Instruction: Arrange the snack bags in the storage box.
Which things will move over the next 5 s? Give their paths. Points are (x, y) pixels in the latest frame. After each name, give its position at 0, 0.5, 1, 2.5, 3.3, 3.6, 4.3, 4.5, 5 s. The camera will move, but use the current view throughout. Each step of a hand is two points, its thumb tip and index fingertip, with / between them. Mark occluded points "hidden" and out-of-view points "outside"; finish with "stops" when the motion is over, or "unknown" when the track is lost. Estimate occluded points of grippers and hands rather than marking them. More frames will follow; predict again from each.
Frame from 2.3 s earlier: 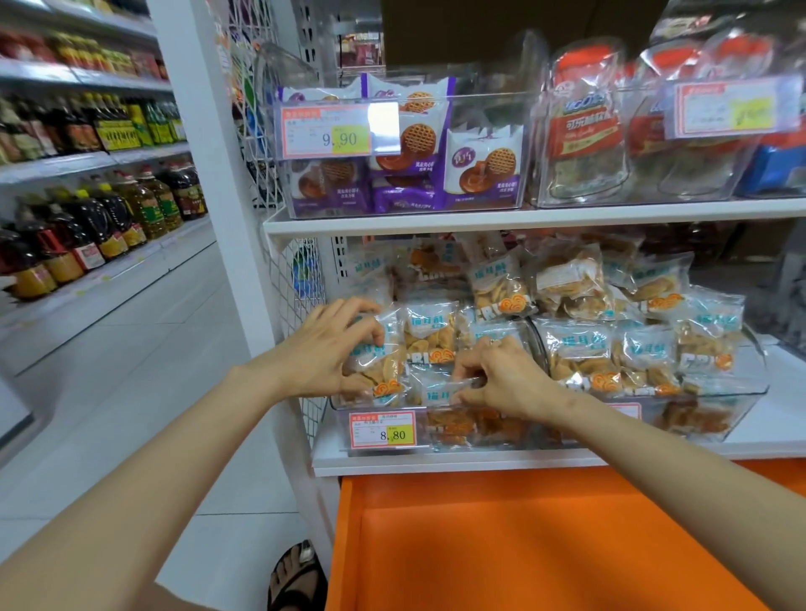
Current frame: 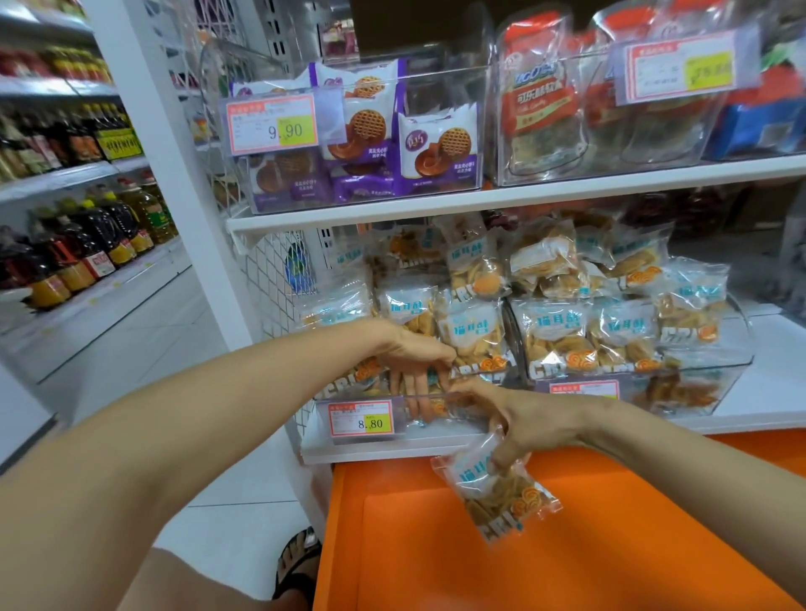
clear snack bag with teal label: (496, 489) (464, 382) (410, 347) (393, 322) (400, 328) stops
clear snack bag with teal label: (411, 248) (411, 248) (411, 248) (411, 248) (411, 248) (418, 246) (409, 264) (410, 272) (424, 271)
clear snack bag with teal label: (346, 353) (346, 353) (346, 353) (351, 362) hidden hidden (355, 367) stops
right hand: (477, 467)/(434, 391) (484, 368)/(466, 351) (440, 343)/(448, 334) (410, 323)/(413, 283) (425, 259)/(415, 238) (423, 254)/(425, 220) (445, 272)/(443, 265) (440, 286)/(441, 279) (471, 276)/(466, 256)

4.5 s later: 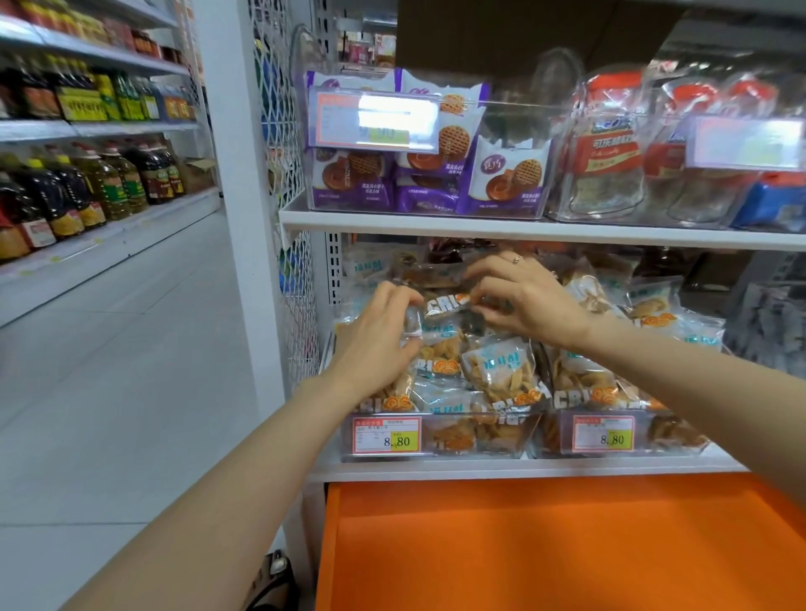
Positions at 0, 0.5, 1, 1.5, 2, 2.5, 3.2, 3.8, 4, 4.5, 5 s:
clear snack bag with teal label: (441, 290) (452, 291) (453, 294) (431, 285) (431, 285) (431, 285) (437, 283) (464, 333) (447, 352) (446, 357) (451, 358)
left hand: (426, 336)/(425, 300) (437, 306)/(438, 284) (431, 299)/(431, 301) (438, 379)/(438, 375) (444, 368)/(433, 303) (452, 358)/(446, 305) (412, 281)/(409, 273) (428, 334)/(427, 317) (425, 374)/(418, 352) (434, 380)/(442, 348) (445, 381)/(468, 326)
right hand: (475, 308)/(476, 301) (506, 302)/(505, 282) (502, 300)/(497, 305) (494, 385)/(493, 367) (458, 356)/(469, 334) (447, 358)/(473, 345) (458, 305)/(460, 279) (492, 336)/(495, 326) (474, 352)/(468, 335) (464, 384)/(455, 344) (487, 348)/(485, 318)

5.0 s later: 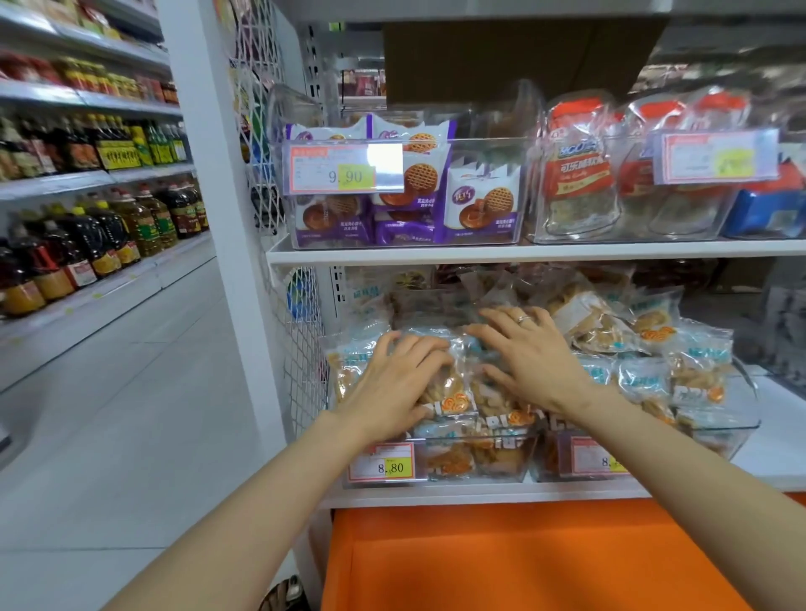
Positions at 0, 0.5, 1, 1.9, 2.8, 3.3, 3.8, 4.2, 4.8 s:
clear snack bag with teal label: (500, 302) (505, 298) (495, 313) (439, 394) stops
left hand: (438, 405)/(458, 350) (430, 400)/(466, 346) (445, 398)/(442, 341) (400, 402)/(379, 329) (371, 414)/(373, 348) (386, 415)/(376, 318) (389, 419)/(377, 323) (389, 419)/(377, 324) (391, 421)/(371, 315)
right hand: (480, 370)/(478, 339) (485, 369)/(476, 335) (494, 325)/(500, 285) (442, 413)/(448, 366) (431, 413)/(426, 364) (410, 307)/(406, 293) (385, 308)/(385, 305) (384, 302)/(385, 305) (377, 309)/(380, 311)

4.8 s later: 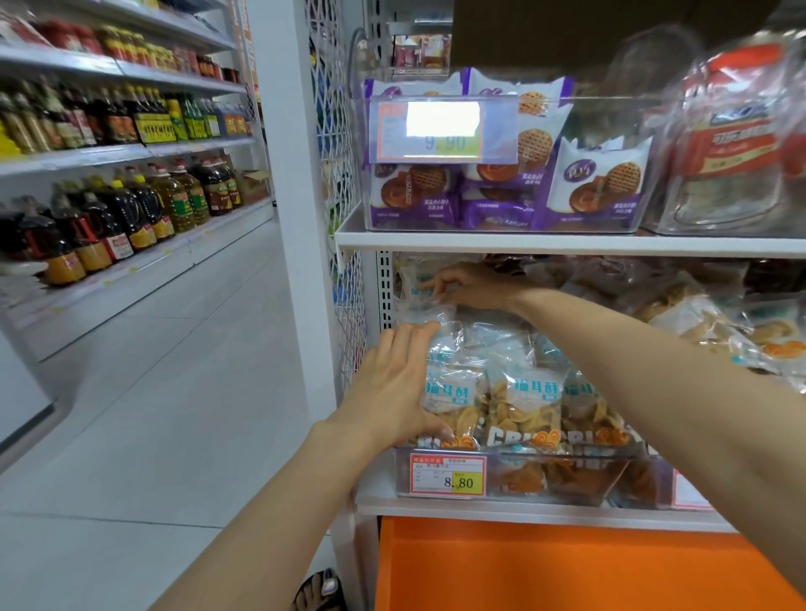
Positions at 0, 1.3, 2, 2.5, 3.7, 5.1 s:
right hand: (436, 301)/(440, 303) (446, 298)/(442, 302) (440, 287)/(438, 274) (443, 300)/(434, 289) (492, 267)/(484, 262) (439, 288)/(443, 284)

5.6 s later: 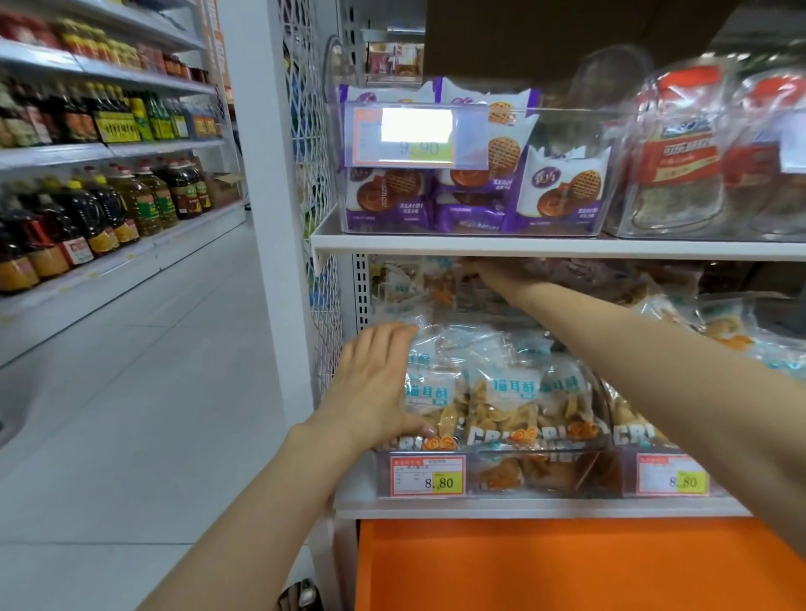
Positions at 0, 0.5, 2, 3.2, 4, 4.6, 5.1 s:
clear snack bag with teal label: hidden (490, 284) (403, 287) (394, 289) (396, 300) (397, 293) (397, 293)
left hand: (444, 419)/(422, 310) (444, 420)/(422, 309) (439, 416)/(420, 312) (439, 418)/(419, 314) (421, 409)/(415, 319) (425, 426)/(389, 314) (426, 422)/(365, 313)
right hand: (452, 250)/(460, 239) (482, 269)/(490, 251) (411, 301)/(417, 275) (416, 303)/(404, 301) (418, 312)/(415, 299) (411, 326)/(414, 320) (410, 323)/(412, 304)

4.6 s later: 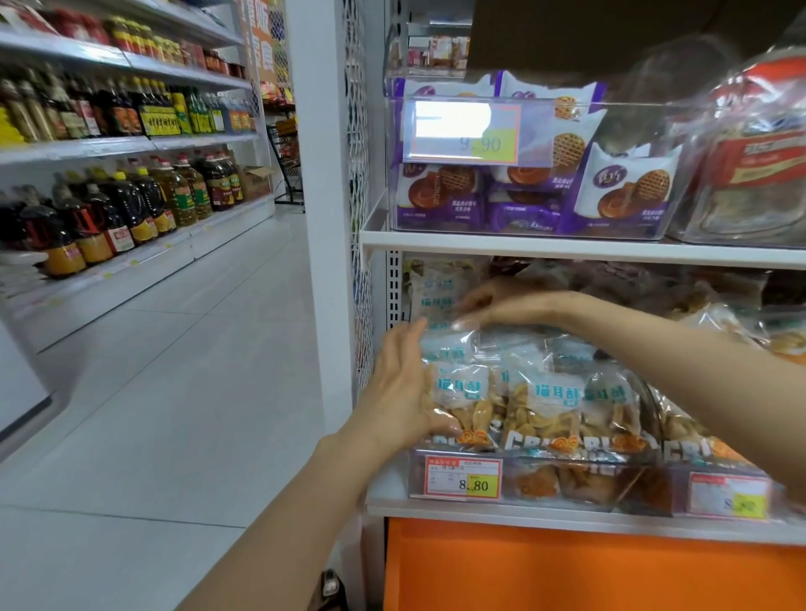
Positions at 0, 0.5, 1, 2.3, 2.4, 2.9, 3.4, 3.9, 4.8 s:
clear snack bag with teal label: (460, 403) (460, 403) (460, 401) (451, 376) (449, 370) (453, 367) (451, 369) (448, 362) hidden
clear snack bag with teal label: hidden hidden hidden hidden hidden (534, 285) (525, 283) (524, 320) (447, 382)
left hand: (463, 428)/(429, 313) (464, 425)/(405, 311) (460, 415)/(430, 326) (449, 390)/(421, 319) (450, 382)/(424, 314) (446, 383)/(427, 306) (452, 387)/(444, 340) (455, 409)/(468, 373) (446, 424)/(446, 413)
right hand: (450, 326)/(452, 319) (446, 322)/(449, 303) (468, 346)/(461, 334) (474, 338)/(454, 314) (491, 326)/(469, 310) (569, 285)/(565, 256) (511, 284)/(526, 265) (531, 344)/(540, 303) (453, 423)/(452, 360)

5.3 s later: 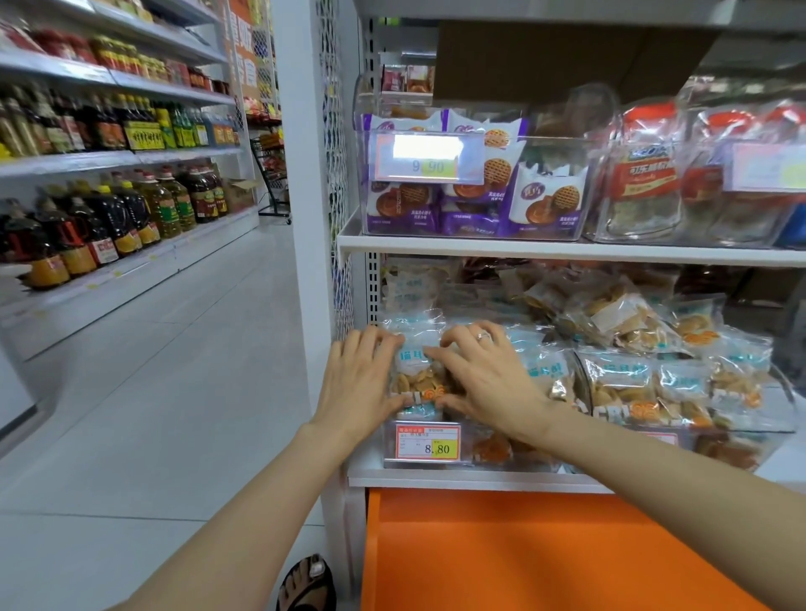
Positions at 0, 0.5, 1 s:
left hand: (412, 405)/(398, 343) (438, 386)/(421, 314) (445, 397)/(442, 340)
right hand: (437, 410)/(433, 356) (510, 366)/(510, 325) (483, 414)/(476, 378)

